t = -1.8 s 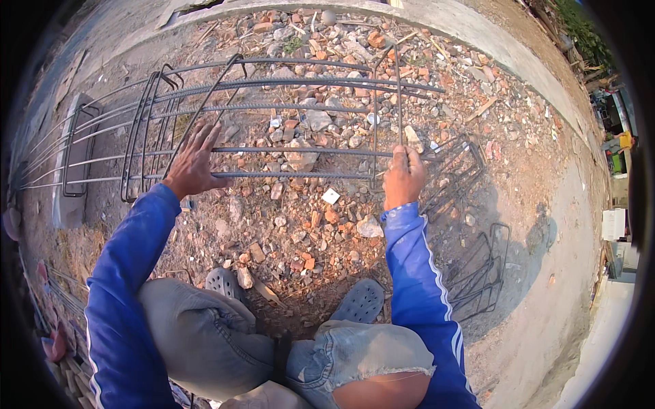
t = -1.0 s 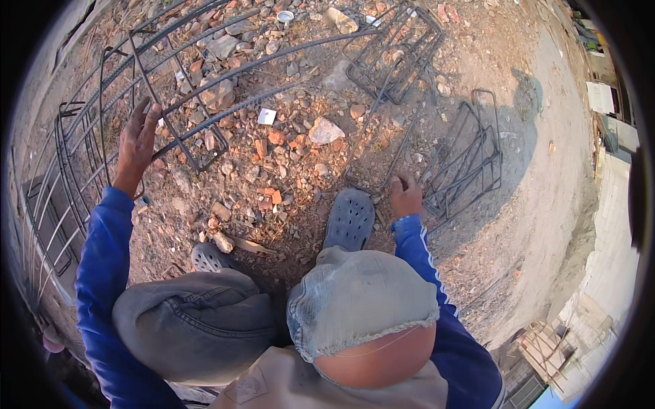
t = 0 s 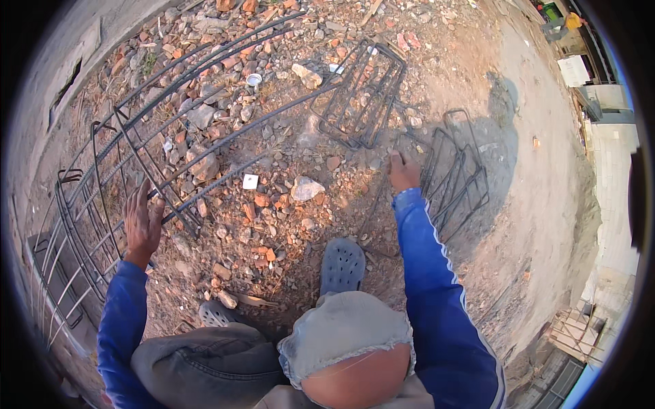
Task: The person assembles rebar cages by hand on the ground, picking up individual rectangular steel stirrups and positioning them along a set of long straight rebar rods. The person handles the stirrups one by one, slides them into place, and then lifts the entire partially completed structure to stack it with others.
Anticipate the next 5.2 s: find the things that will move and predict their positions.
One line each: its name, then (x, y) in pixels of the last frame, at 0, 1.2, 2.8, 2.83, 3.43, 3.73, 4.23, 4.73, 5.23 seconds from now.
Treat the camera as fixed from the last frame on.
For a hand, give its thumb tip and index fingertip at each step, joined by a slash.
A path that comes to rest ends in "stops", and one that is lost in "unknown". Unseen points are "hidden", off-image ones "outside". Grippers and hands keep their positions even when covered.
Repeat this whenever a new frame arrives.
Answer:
rectangular steel stirrup: (111, 184) (111, 184) (111, 184) (111, 184) (87, 225) (89, 222) hidden hidden hidden
rectangular steel stirrup: (157, 172) (157, 172) (156, 163) (159, 165) (92, 225) (93, 222) hidden hidden hidden
rectangular steel stirrup: (394, 199) (392, 199) (359, 123) (369, 123) (347, 52) (283, 63) (164, 166) stops
rectangular steel stirrup: hidden hidden hidden hidden hidden hidden hidden (377, 97) (408, 150)
left hand: (159, 203)/(145, 180) (155, 201)/(143, 180) (159, 170)/(154, 168) (160, 167)/(154, 167) (85, 226)/(82, 225) (96, 218)/(77, 221) (137, 184)/(116, 165) (156, 203)/(140, 181) (159, 204)/(144, 183)
right hand: (391, 150)/(392, 152) (405, 166)/(396, 150) (392, 163)/(395, 147) (395, 164)/(397, 148) (361, 64)/(361, 56) (291, 65)/(288, 57) (246, 118)/(249, 102) (365, 144)/(372, 141) (427, 196)/(435, 193)

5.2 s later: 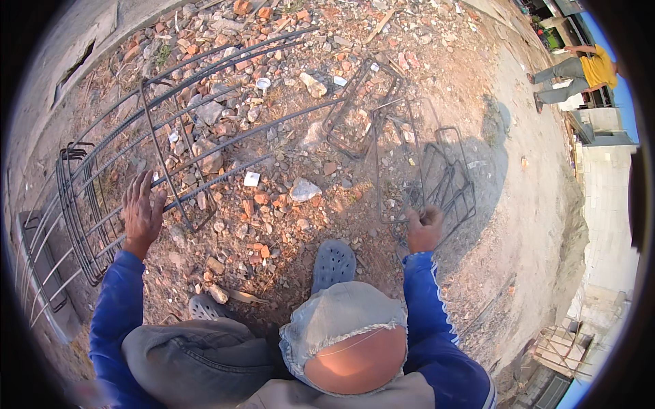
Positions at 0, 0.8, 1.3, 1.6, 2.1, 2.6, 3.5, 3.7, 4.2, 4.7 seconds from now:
rectangular steel stirrup: (177, 155) (177, 155) (177, 155) (177, 155) (177, 155) (177, 155) (177, 155) (177, 155) (167, 155) (108, 179)
rectangular steel stirrup: (401, 164) (400, 172) (411, 186) (492, 196) (427, 195) (417, 175) (401, 107) (360, 88) (329, 94) (261, 95)
rectangular steel stirrup: hidden (363, 109) (363, 109) (413, 100) (364, 113) (354, 137) (348, 154) stops
left hand: (161, 194)/(148, 171) (163, 188)/(148, 166) (160, 192)/(146, 168) (188, 199)/(173, 152) (378, 166)/(381, 137) (359, 189)/(352, 194) (239, 183)/(239, 152) (171, 183)/(154, 163) (170, 153)/(168, 163) (102, 171)/(102, 180)
right hand: (417, 208)/(425, 205) (439, 220)/(437, 205) (458, 245)/(455, 226) (518, 282)/(520, 263) (484, 267)/(481, 251) (444, 215)/(442, 209) (458, 172)/(437, 151) (412, 125)/(393, 113) (332, 140)/(322, 136) (273, 150)/(264, 142)

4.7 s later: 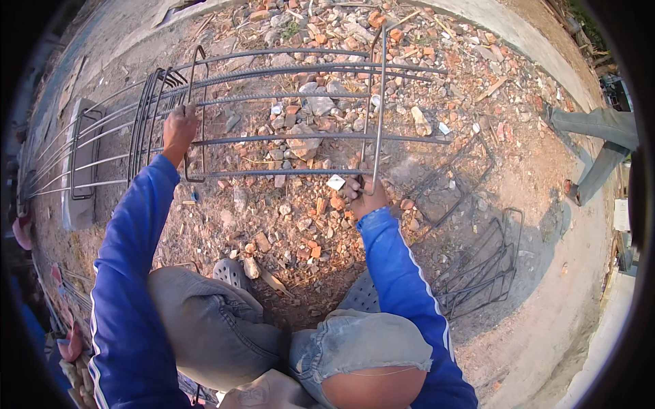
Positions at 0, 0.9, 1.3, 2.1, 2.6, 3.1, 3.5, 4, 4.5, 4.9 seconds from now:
rectangular steel stirrup: (375, 110) (290, 127) (290, 125) (288, 127) (288, 127) (288, 127) (288, 127) (262, 121) (249, 118) (249, 119)
rectangular steel stirrup: (450, 182) (432, 202) (439, 227) (460, 293) (430, 290) (474, 269) (458, 206) (463, 216) (437, 126) (337, 113)
rectangular steel stirrup: hidden (461, 176) (461, 184) (451, 219) (440, 199) (441, 220) stops
left hand: (194, 105)/(189, 112) (293, 137)/(273, 135) (279, 137)/(266, 128) (434, 206)/(428, 215) (447, 217)/(442, 221) (428, 218)/(424, 201) (270, 173)/(283, 145) (249, 181)/(259, 153) (235, 133)/(230, 115) (235, 115)/(227, 121)
right hand: (366, 165)/(360, 154) (433, 218)/(438, 224) (459, 230)/(452, 228) (481, 292)/(464, 284) (440, 273)/(431, 271) (489, 293)/(476, 277) (475, 179)/(477, 166) (487, 200)/(491, 186) (444, 105)/(443, 96) (329, 79)/(330, 75)

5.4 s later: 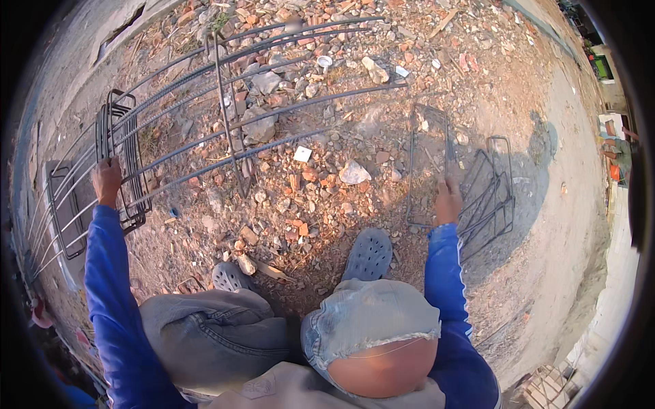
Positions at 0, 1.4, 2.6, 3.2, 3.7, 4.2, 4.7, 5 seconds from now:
rectangular steel stirrup: (231, 112) (145, 138) (150, 132) stops
rectangular steel stirrup: (430, 166) (282, 58) (212, 125) (220, 123) stops
rectangular steel stirrup: hidden hidden (467, 207) (417, 226) (432, 218) (460, 245) (459, 228) (473, 194)
rectangular steel stirrup: hidden hidden hidden (421, 143) (429, 133) (434, 150) (422, 165) (405, 156)
left hand: (115, 156)/(111, 162) (125, 128)/(123, 136) (202, 114)/(202, 122) (290, 158)/(282, 147) (414, 190)/(409, 192) (427, 198)/(416, 191) (404, 230)/(400, 220) (366, 198)/(373, 179)
right hand: (440, 178)/(445, 176) (287, 84)/(285, 85) (454, 254)/(451, 254) (431, 269)/(434, 261) (432, 268)/(436, 254) (461, 269)/(468, 246) (478, 226)/(476, 214) (494, 203)/(493, 185)

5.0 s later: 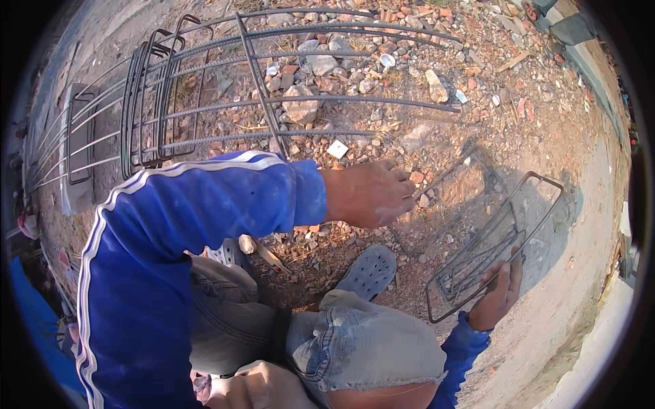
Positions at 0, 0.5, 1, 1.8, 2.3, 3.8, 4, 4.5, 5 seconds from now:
rectangular steel stirrup: (261, 87) (267, 90) (206, 89) (189, 85) stops
rectangular steel stirrup: (494, 247) (461, 228) (487, 170) (452, 89) (413, 69) (257, 102) (259, 101) (262, 91) (261, 84)
rectangular steel stirrup: (445, 189) (426, 211) (426, 211) (426, 211) (426, 211) (426, 211) (426, 211) (458, 226) (481, 97)
left hand: (390, 217)/(403, 200) (279, 92)/(258, 102) (194, 92)/(183, 102) (255, 147)/(257, 114) (256, 142)/(257, 104) (250, 104)/(246, 102) (251, 104)/(246, 102) (250, 108)/(244, 102) (252, 98)/(248, 94)
right hand: (511, 265)/(516, 245) (498, 224)/(494, 207) (512, 152)/(506, 142) (449, 116)/(459, 112) (420, 93)/(422, 85) (496, 274)/(499, 268) (460, 267)/(460, 265) (417, 229)/(433, 226) (476, 131)/(479, 123)

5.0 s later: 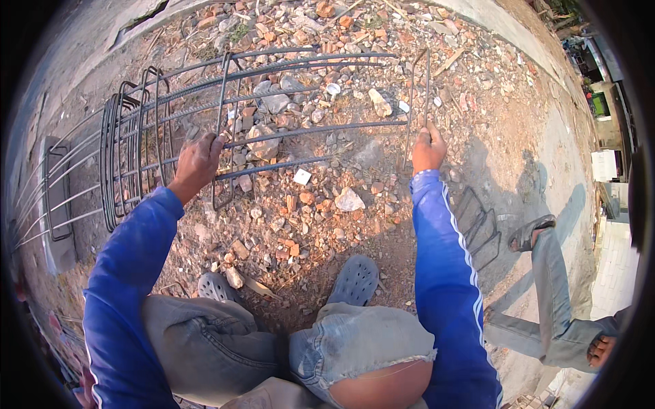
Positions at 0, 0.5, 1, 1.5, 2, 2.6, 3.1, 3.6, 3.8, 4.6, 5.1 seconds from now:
rectangular steel stirrup: (226, 128) (196, 123) (193, 131) (201, 130) (186, 122) (188, 126) hidden hidden hidden hidden hidden
rectangular steel stirrup: (420, 102) (246, 120) (232, 133) (232, 133) (243, 131) (195, 128) hidden hidden hidden hidden hidden
rectangular steel stirrup: hidden hidden (479, 253) (488, 262) (438, 140) (251, 125) (246, 131) (222, 127) (233, 127) (255, 127) (228, 127)
rectangular steel stirrup: hidden hidden (470, 242) (470, 242) (470, 242) (470, 242) (471, 246) (481, 224) (471, 197) (388, 236) (433, 106)
left hand: (220, 142)/(216, 139) (191, 122)/(191, 133) (182, 127)/(172, 114) (200, 133)/(189, 108) (260, 175)/(263, 143) (210, 159)/(205, 127) (241, 123)/(232, 134) (213, 121)/(209, 134) (223, 123)/(214, 109) (337, 239)/(364, 220) (227, 128)/(219, 109)
right hand: (422, 133)/(424, 126) (316, 153)/(320, 138) (457, 281)/(459, 285) (473, 273)/(470, 275) (446, 175)/(439, 175) (367, 182)/(363, 172) (449, 271)/(450, 277) (471, 263)/(468, 261) (478, 256)/(468, 250) (399, 270)/(403, 258) (431, 133)/(425, 133)

